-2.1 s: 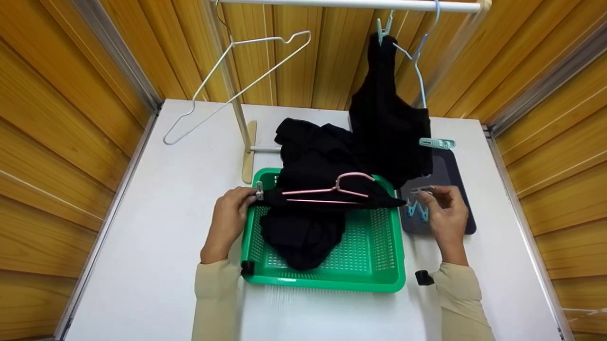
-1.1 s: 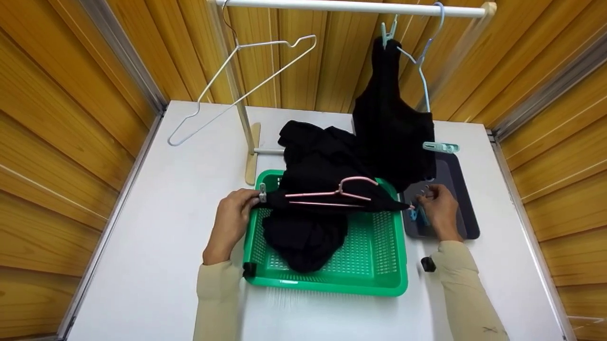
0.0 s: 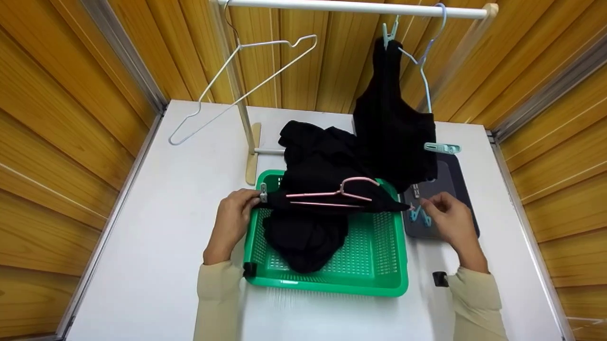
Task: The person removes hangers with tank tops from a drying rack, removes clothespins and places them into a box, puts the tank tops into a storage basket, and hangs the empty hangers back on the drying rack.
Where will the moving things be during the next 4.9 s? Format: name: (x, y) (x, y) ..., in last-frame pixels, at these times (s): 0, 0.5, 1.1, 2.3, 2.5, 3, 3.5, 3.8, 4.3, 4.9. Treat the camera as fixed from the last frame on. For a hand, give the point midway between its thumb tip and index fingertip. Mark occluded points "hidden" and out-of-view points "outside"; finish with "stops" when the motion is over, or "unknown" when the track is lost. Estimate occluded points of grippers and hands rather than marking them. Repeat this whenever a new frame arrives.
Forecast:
pink wire hanger: (340, 193) (340, 194) (340, 193) (341, 194) (341, 194) (341, 192) (341, 189) (341, 187) (339, 183) (339, 181)
pale grey clothespin: (264, 193) (264, 193) (264, 193) (264, 193) (264, 193) (264, 193) (265, 193) (266, 197) (271, 193) (294, 193)
right hand: (429, 207) (399, 220) (360, 220) (291, 211) (284, 207) (272, 197) (267, 192) (267, 200) (274, 197) (299, 197)

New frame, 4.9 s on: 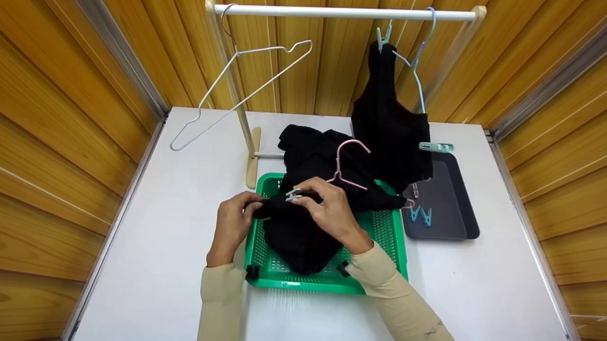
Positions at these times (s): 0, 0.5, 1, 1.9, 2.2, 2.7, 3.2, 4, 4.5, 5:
pale grey clothespin: (293, 194) (331, 192) (351, 187) (370, 189) (374, 190) (383, 189) (392, 189) (412, 190) (433, 187) (435, 197)
right hand: (298, 198) (338, 196) (358, 191) (378, 193) (383, 194) (391, 194) (402, 193) (422, 192) (440, 189) (438, 199)

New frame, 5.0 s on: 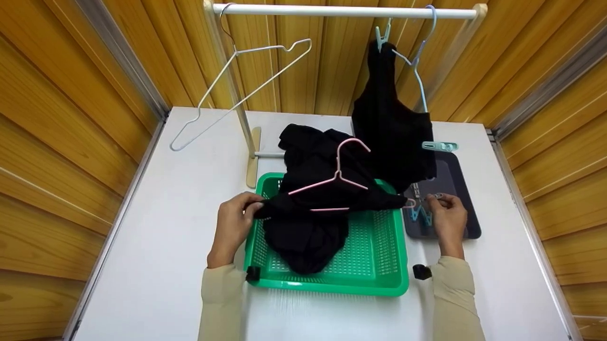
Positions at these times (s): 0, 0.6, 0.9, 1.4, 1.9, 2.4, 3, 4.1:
pink wire hanger: (339, 182) (338, 182) (338, 182) (338, 183) (338, 183) (339, 184) (346, 185) (375, 168)
black tank top: (323, 175) (324, 176) (323, 175) (323, 175) (323, 175) (323, 177) (326, 178) (332, 184)
left hand: (268, 204) (267, 204) (267, 204) (267, 205) (267, 205) (268, 205) (266, 204) (245, 201)
right hand: (439, 198) (443, 208) (443, 207) (442, 202) (422, 195) (395, 199) (396, 200) (418, 195)

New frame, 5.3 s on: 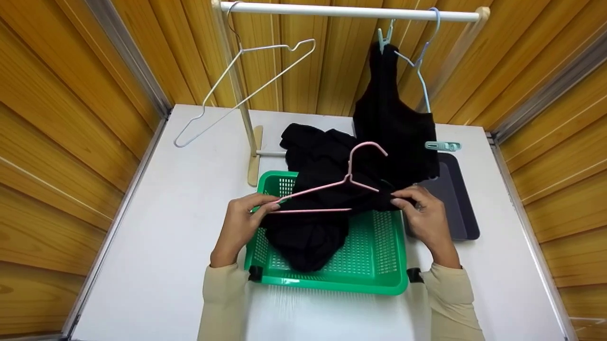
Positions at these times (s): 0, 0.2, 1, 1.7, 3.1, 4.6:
pink wire hanger: (346, 186) (344, 184) (313, 173) (301, 162) (309, 165) (298, 135)
left hand: (283, 206) (280, 205) (252, 201) (244, 197) (252, 199) (250, 191)
right hand: (399, 201) (399, 202) (424, 195) (417, 198) (359, 224) (372, 193)

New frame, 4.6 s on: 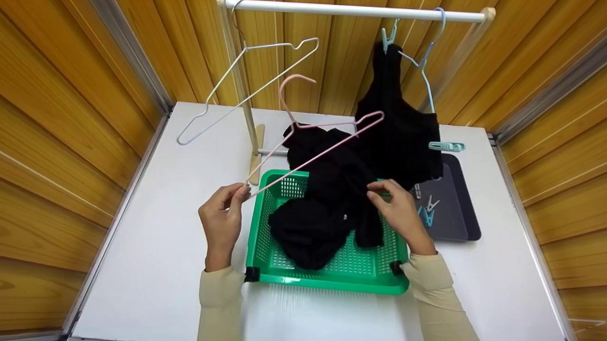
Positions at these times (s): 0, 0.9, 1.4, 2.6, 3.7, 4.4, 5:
pink wire hanger: (301, 134) (289, 114) (287, 108) (285, 97) (288, 94) stops
black tank top: (335, 180) (332, 177) (332, 174) (323, 173) (323, 171) (314, 179) (312, 182)
left hand: (252, 189) (248, 181) (247, 177) (245, 170) (248, 166) stops
right hand: (374, 193) (350, 177) (357, 170) (334, 187) (339, 163) (325, 181) (329, 171)

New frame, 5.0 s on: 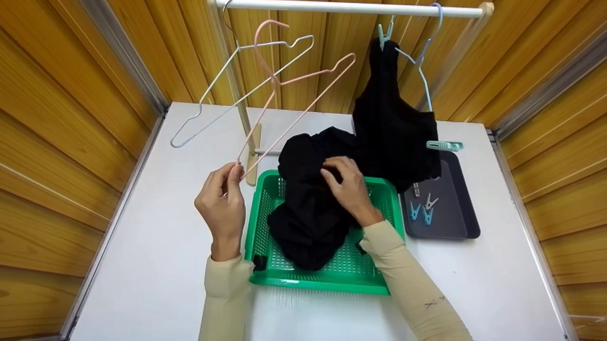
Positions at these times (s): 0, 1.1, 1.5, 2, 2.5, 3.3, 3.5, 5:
pink wire hanger: (284, 93) (276, 70) (281, 68) (282, 68) (283, 68) (305, 96) (304, 91) (289, 72)
left hand: (243, 167) (245, 153) (250, 149) (252, 146) (253, 145) (259, 150) (256, 150) (244, 143)
right hand: (326, 171) (326, 173) (332, 166) (335, 164) (318, 192) (323, 182) (322, 183) (323, 168)

